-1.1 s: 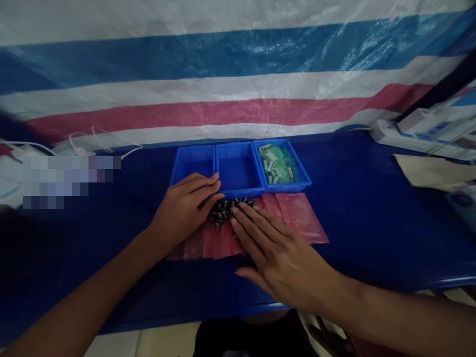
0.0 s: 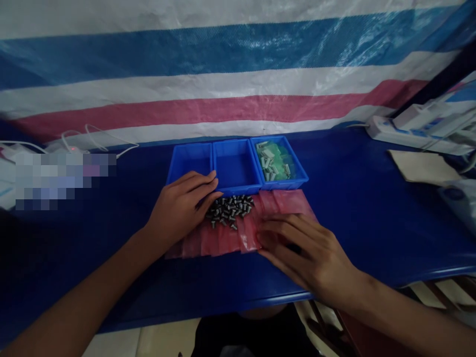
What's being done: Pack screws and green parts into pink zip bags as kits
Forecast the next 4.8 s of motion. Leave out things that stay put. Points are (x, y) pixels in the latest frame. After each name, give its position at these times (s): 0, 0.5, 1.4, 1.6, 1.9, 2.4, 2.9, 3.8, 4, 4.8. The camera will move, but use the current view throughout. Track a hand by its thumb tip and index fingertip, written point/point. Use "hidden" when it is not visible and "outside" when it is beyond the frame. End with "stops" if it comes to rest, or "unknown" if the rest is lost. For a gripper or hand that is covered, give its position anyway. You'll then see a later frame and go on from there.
bunch of green parts packets: (275, 162) (275, 162) (275, 162) (272, 167) (270, 160) (230, 201) (210, 235) (242, 214) (265, 205) (241, 216)
left hand: (222, 190)/(221, 185) (220, 191)/(222, 184) (218, 193)/(221, 182) (218, 193)/(224, 183) (219, 194)/(224, 182) (169, 164)/(175, 152) (188, 266)/(191, 231) (165, 282)/(187, 253) unknown
right hand: (258, 245)/(257, 240) (266, 244)/(266, 245) (274, 168)/(261, 150) (276, 179)/(257, 155) (271, 167)/(259, 152) (234, 203)/(200, 186) (217, 218)/(198, 221) (289, 196)/(259, 193) (301, 193)/(271, 183) (282, 200)/(263, 201)

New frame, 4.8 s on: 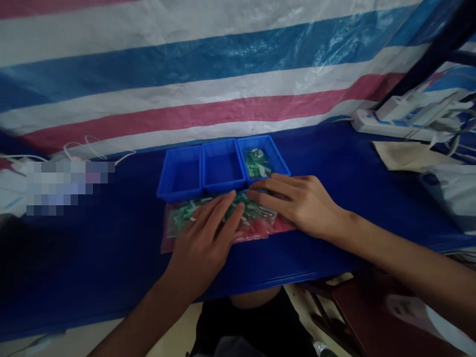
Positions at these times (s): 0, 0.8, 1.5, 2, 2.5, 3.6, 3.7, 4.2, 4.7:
bunch of green parts packets: (257, 164) (257, 164) (257, 164) hidden hidden (222, 169) (227, 166) (215, 180) (194, 214)
small green parts packet: hidden hidden hidden hidden hidden (198, 195) (192, 206) (211, 235) (208, 246)
left hand: (235, 225)/(242, 204) (210, 188)/(213, 183) (207, 188)/(213, 182) (209, 188)/(214, 186) (206, 190)/(213, 186) (186, 195)/(195, 180) (179, 212)/(195, 203) (203, 267)/(218, 245) (200, 250)/(203, 239)
right hand: (263, 194)/(247, 196) (283, 193)/(274, 196) (247, 187)/(238, 180) unknown

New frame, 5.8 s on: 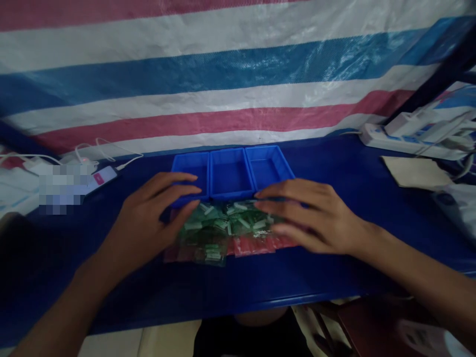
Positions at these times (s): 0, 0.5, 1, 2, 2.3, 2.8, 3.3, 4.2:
left hand: (196, 199)/(202, 194) (215, 190)/(221, 185) (214, 192)/(220, 188) (198, 181)/(205, 186) (194, 183)/(204, 189) (197, 184)/(200, 193) (211, 184)/(216, 183) (213, 182)/(218, 177)
right hand: (266, 219)/(253, 207) (245, 190)/(238, 188) (256, 180)/(254, 192) (261, 187)/(260, 205) (261, 186)/(260, 209) (259, 190)/(262, 211) (257, 188)/(256, 205) (253, 193)/(248, 204)

